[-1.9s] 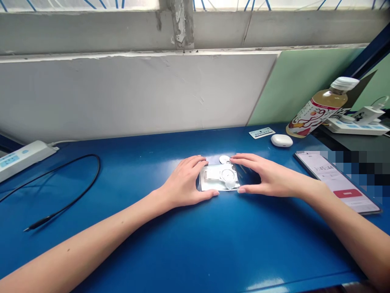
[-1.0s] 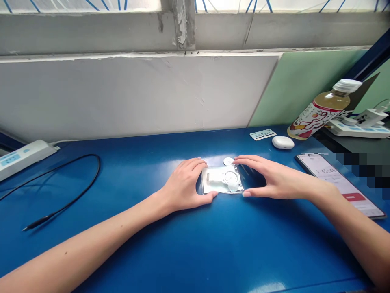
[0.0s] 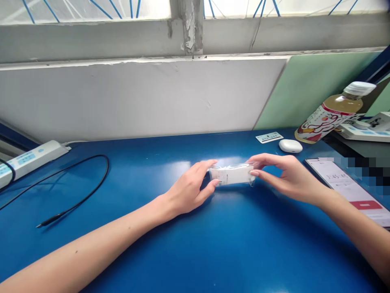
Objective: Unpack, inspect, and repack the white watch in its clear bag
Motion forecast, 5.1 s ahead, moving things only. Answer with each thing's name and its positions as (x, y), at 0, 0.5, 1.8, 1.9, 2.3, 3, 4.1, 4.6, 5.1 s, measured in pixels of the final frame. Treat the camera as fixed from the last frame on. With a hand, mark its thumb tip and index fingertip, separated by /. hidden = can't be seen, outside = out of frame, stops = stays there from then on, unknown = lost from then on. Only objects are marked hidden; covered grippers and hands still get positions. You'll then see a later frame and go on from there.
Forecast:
clear plastic bag with white card and round tag: (232, 175) (231, 183) (227, 183) stops
left hand: (216, 182)/(219, 165) (217, 182)/(220, 171) (222, 197)/(219, 176) (221, 197)/(219, 176) (221, 196)/(216, 173) (223, 191)/(217, 173) (220, 198)/(223, 172) (219, 198)/(223, 172) (217, 196)/(221, 172)
right hand: (252, 173)/(246, 168) (248, 184)/(239, 163) (244, 194)/(235, 169) (244, 194)/(235, 168) (245, 196)/(237, 166) (247, 179)/(234, 171) (242, 181)/(226, 169) (242, 180)/(227, 171) (249, 179)/(238, 181)

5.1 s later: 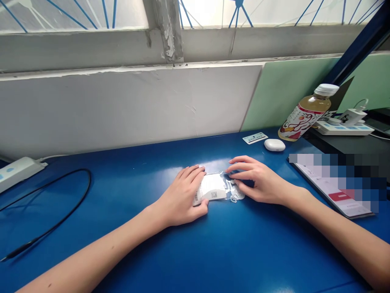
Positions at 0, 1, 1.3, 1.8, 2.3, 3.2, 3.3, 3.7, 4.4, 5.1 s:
white wristwatch: hidden (231, 181) (233, 182) (237, 178) (238, 164) (240, 170) (241, 163) (210, 159) (210, 159) (213, 146)
left hand: (206, 202)/(210, 177) (212, 200)/(208, 178) (214, 203)/(208, 177) (214, 201)/(208, 178) (211, 199)/(207, 177) (218, 190)/(208, 150) (220, 191)/(220, 167) (219, 174)/(231, 186) (214, 168)/(226, 183) (222, 176)/(219, 165)
right hand: (237, 182)/(226, 185) (237, 184)/(232, 180) (236, 190)/(228, 177) (239, 183)/(232, 178) (248, 167)/(235, 156) (239, 172)/(240, 162) (233, 168)/(240, 159) (202, 125)/(195, 148) (205, 129)/(202, 143) (214, 124)/(204, 130)

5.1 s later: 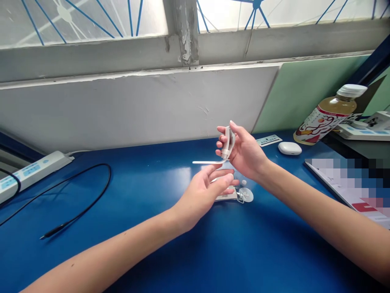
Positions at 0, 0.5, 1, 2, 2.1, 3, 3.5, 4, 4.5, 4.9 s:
white wristwatch: (227, 146) (216, 159) (221, 165) (230, 174) (229, 174) (243, 177) (249, 176) (243, 178) (239, 181) (237, 181)
clear plastic bag with white card and round tag: (227, 192) (227, 192) (227, 192) (227, 192) (227, 192) (225, 191) (225, 187) stops
left hand: (238, 175)/(232, 165) (230, 166)/(233, 172) (236, 178)/(246, 192) (244, 187)/(253, 196) (244, 186)/(251, 193) (232, 199)/(235, 165) (230, 202)/(230, 175) (227, 199)/(226, 174) stops
right hand: (229, 124)/(219, 130) (207, 142)/(208, 151) (211, 142)/(197, 145) (218, 164)/(202, 143) (217, 161)/(202, 146) (248, 176)/(240, 171) (255, 168)/(249, 170) (247, 175)/(241, 170) (245, 175)/(239, 171) (247, 184)/(236, 181)

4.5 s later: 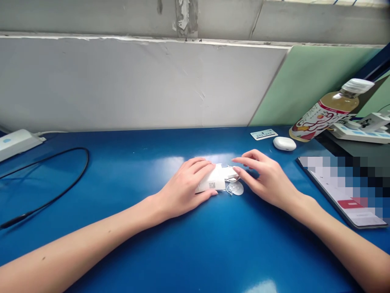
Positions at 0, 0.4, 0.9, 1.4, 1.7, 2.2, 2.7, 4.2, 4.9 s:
right hand: (238, 168)/(232, 163) (239, 178)/(227, 174) (238, 182)/(221, 162) (239, 180)/(228, 171) (233, 188)/(223, 174) (232, 188)/(220, 175) (233, 188)/(217, 174) (219, 200)/(218, 172) (227, 188)/(221, 174)

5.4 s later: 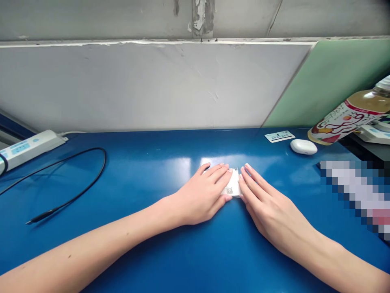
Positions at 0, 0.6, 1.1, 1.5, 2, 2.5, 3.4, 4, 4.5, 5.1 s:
white wristwatch: hidden hidden (246, 176) (244, 184) (240, 186) (240, 187) (234, 182) (234, 183) (234, 186) (233, 189)
clear plastic bag with white card and round tag: (231, 183) (232, 181) (245, 177) (245, 191) (244, 196) (242, 198) (236, 192) (236, 194) (236, 196) (236, 200)
left hand: (230, 198)/(234, 175) (231, 197)/(237, 173) (230, 196)/(239, 178) (224, 183)/(226, 177) (219, 184)/(227, 167) (209, 172)/(222, 171) (232, 218)/(228, 168) (234, 222)/(229, 171) (233, 227)/(231, 173) (232, 227)/(233, 172)
right hand: (248, 197)/(235, 180) (254, 179)/(240, 169) (269, 173)/(261, 169) (256, 169)/(246, 172) (248, 173)/(244, 177) (251, 173)/(249, 177) (251, 218)/(237, 164) (252, 217)/(238, 165) (250, 222)/(235, 166) (252, 226)/(234, 169)

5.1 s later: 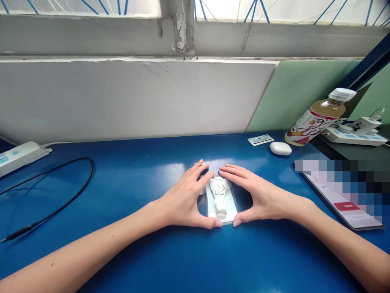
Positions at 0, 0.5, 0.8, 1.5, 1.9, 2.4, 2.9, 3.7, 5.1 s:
clear plastic bag with white card and round tag: (221, 201) (221, 200) (222, 197) (218, 195) (214, 195) (216, 193) (216, 194) (215, 193) (214, 191)
left hand: (218, 228)/(218, 175) (219, 230)/(218, 175) (221, 228)/(214, 174) (212, 206)/(215, 171) (213, 212)/(221, 179) (217, 209)/(218, 179) (207, 220)/(201, 180) (202, 213)/(201, 185) (201, 213)/(198, 179)
right hand: (235, 225)/(219, 172) (234, 225)/(220, 171) (234, 220)/(224, 170) (231, 193)/(233, 181) (231, 199)/(228, 183) (234, 212)/(225, 178) (238, 214)/(229, 180) (238, 194)/(227, 187) (230, 204)/(223, 173)

